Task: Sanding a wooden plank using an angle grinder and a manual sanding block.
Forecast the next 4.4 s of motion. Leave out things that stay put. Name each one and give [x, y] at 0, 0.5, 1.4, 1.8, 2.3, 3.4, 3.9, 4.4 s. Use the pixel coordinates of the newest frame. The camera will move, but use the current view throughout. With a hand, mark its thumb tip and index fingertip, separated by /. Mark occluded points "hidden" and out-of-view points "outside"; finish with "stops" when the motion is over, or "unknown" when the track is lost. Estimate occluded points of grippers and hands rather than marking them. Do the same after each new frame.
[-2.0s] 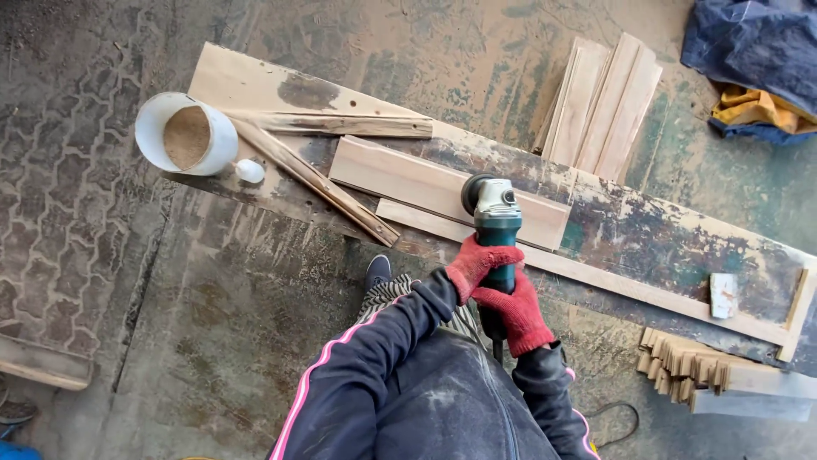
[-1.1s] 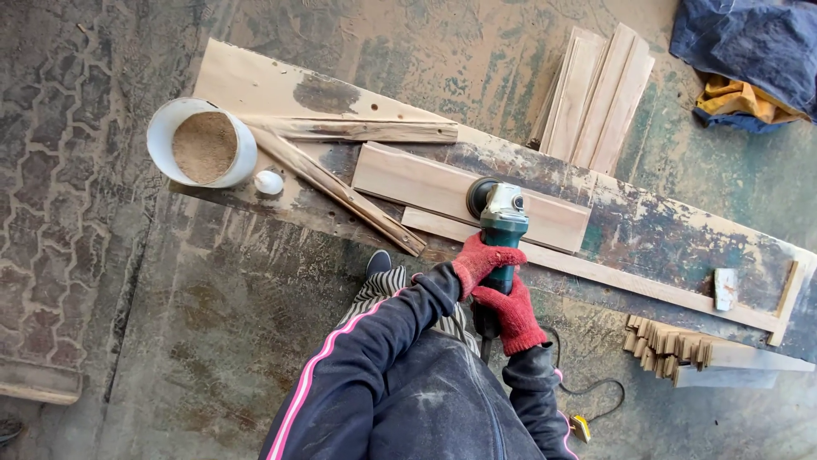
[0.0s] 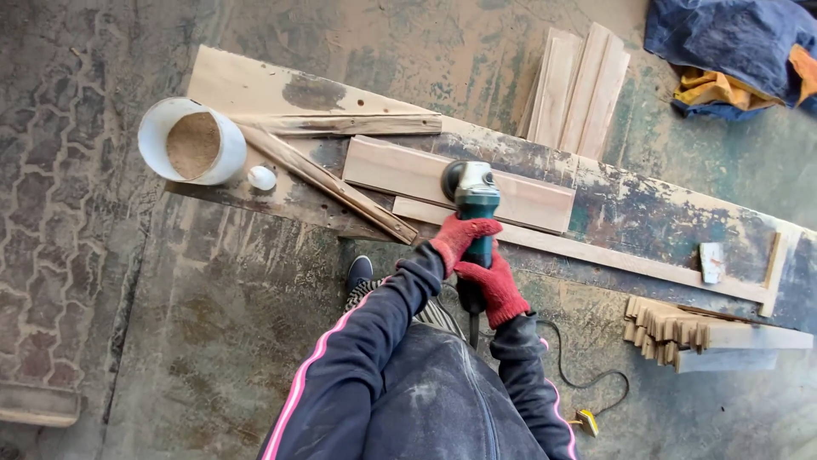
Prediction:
green angle grinder: [475, 216] [497, 221] [448, 218] [488, 223] [411, 206] [463, 215] [480, 206] [715, 386]
wide grooved wooden plank: [457, 184] [457, 184] [457, 184] [457, 184] [457, 184] [457, 184] [457, 184] [453, 143]
left hand: [499, 229]/[485, 220] [523, 237]/[509, 228] [477, 231]/[462, 226] [509, 236]/[496, 228] [439, 209]/[426, 204] [488, 223]/[475, 216] [510, 244]/[494, 215] [461, 170]/[455, 118]
right hand: [451, 271]/[468, 261] [463, 273]/[480, 265] [428, 279]/[447, 265] [457, 278]/[474, 272] [395, 269]/[414, 251] [437, 271]/[455, 256] [441, 271]/[451, 240] [661, 397]/[678, 361]

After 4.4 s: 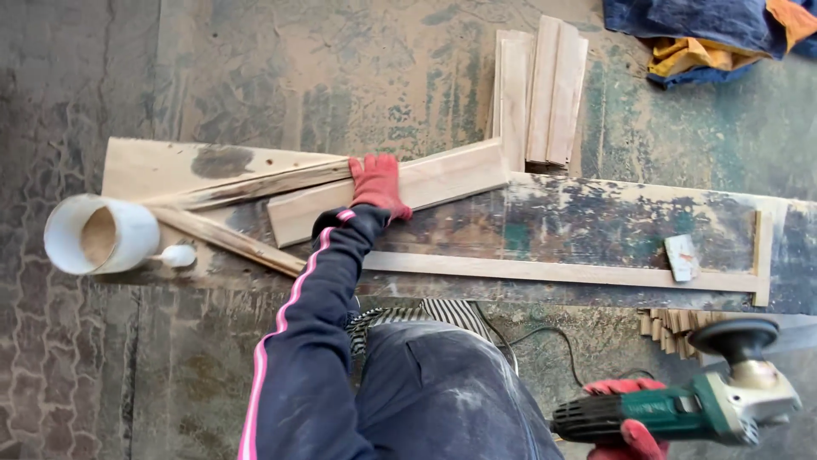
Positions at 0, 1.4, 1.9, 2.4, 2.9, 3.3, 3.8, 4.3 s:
green angle grinder: [683, 409] [668, 310] [677, 306] [668, 308] [647, 310] [525, 296] [397, 263] [403, 257]
wide grooved wooden plank: [391, 192] [370, 244] [362, 246] [404, 236] [380, 236] stops
left hand: [407, 213]/[391, 166] [361, 253]/[361, 268] [374, 230]/[342, 218] [467, 240]/[447, 199] [440, 235]/[426, 196] [547, 323]/[547, 298] [426, 285]/[416, 270] [426, 282]/[418, 265]
right hand: [628, 428]/[646, 383] [637, 346]/[628, 300] [645, 339]/[641, 298] [636, 338]/[631, 300] [616, 344]/[610, 306] [509, 353]/[510, 331] [381, 333]/[401, 317] [380, 319]/[398, 309]

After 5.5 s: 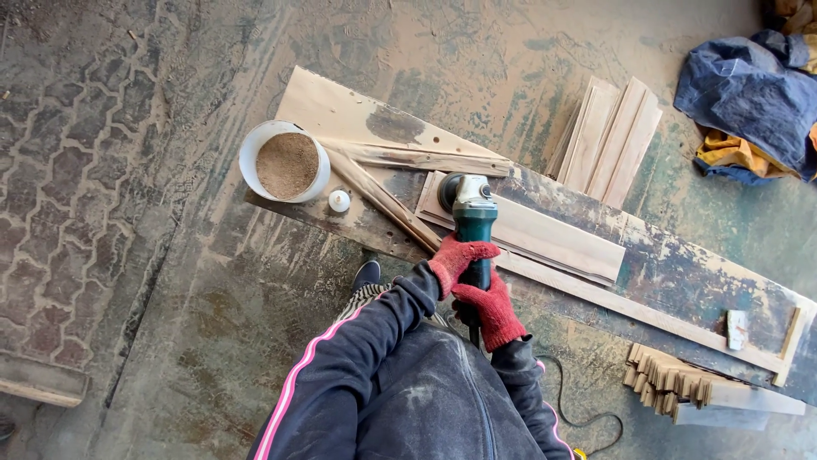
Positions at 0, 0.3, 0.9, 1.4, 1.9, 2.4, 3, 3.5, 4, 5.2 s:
green angle grinder: [474, 227] [466, 225] [535, 252] [496, 232] [469, 223] [473, 226] [488, 230] [516, 240] [462, 222] [500, 238]
left hand: [494, 250]/[478, 239] [489, 238]/[472, 237] [553, 279]/[537, 267] [514, 253]/[500, 243] [490, 242]/[478, 237] [496, 246]/[482, 241] [509, 254]/[495, 244] [535, 266]/[521, 255] [484, 238]/[467, 233] [523, 259]/[507, 252]
right hand: [451, 288]/[467, 281] [448, 282]/[465, 274] [501, 302]/[515, 300] [472, 287]/[487, 282] [450, 284]/[467, 276] [457, 287]/[473, 279] [463, 290]/[478, 283] [484, 292]/[497, 290] [449, 282]/[463, 275] [478, 297]/[492, 292]

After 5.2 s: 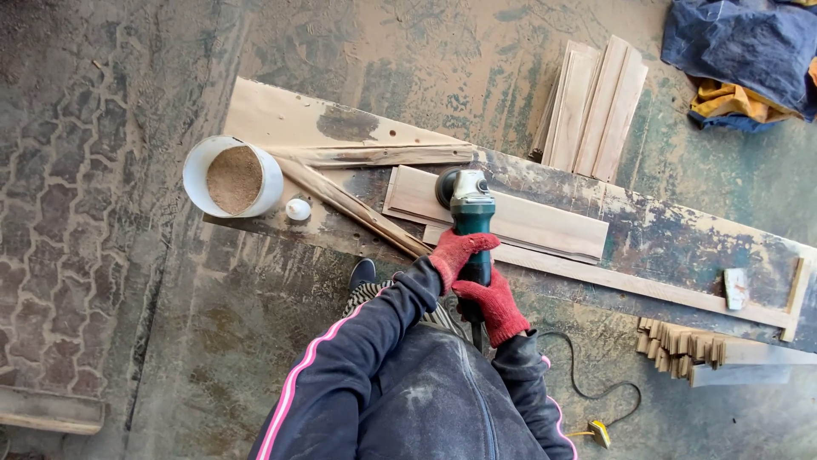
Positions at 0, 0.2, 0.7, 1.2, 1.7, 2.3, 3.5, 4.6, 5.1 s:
green angle grinder: [471, 222] [496, 231] [449, 217] [434, 215] [499, 240] [422, 232] [417, 221] [469, 234] [487, 237]
left hand: [496, 242]/[481, 235] [518, 255]/[503, 244] [471, 233]/[458, 227] [460, 231]/[446, 226] [523, 266]/[506, 252] [450, 251]/[437, 243] [450, 236]/[433, 231] [494, 256]/[477, 245] [508, 260]/[493, 246]
right hand: [453, 285]/[468, 279] [462, 291]/[478, 287] [435, 283]/[449, 276] [421, 282]/[438, 270] [467, 302]/[481, 297] [413, 302]/[430, 289] [406, 295]/[426, 278] [448, 304]/[465, 292] [453, 303]/[470, 294]

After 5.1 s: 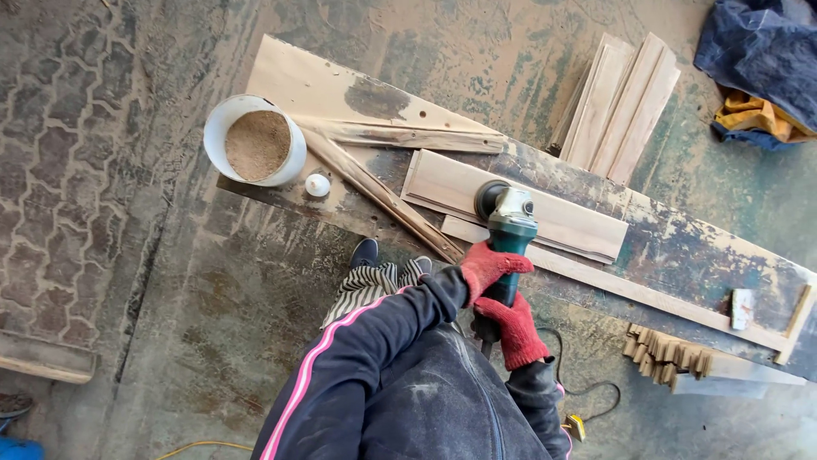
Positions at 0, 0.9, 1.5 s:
green angle grinder: [507, 241] [516, 248] [457, 237]
left hand: [527, 267]/[511, 251] [539, 275]/[523, 259] [480, 257]/[471, 250]
right hand: [467, 305]/[484, 298] [481, 309]/[496, 304] [455, 304]/[458, 284]

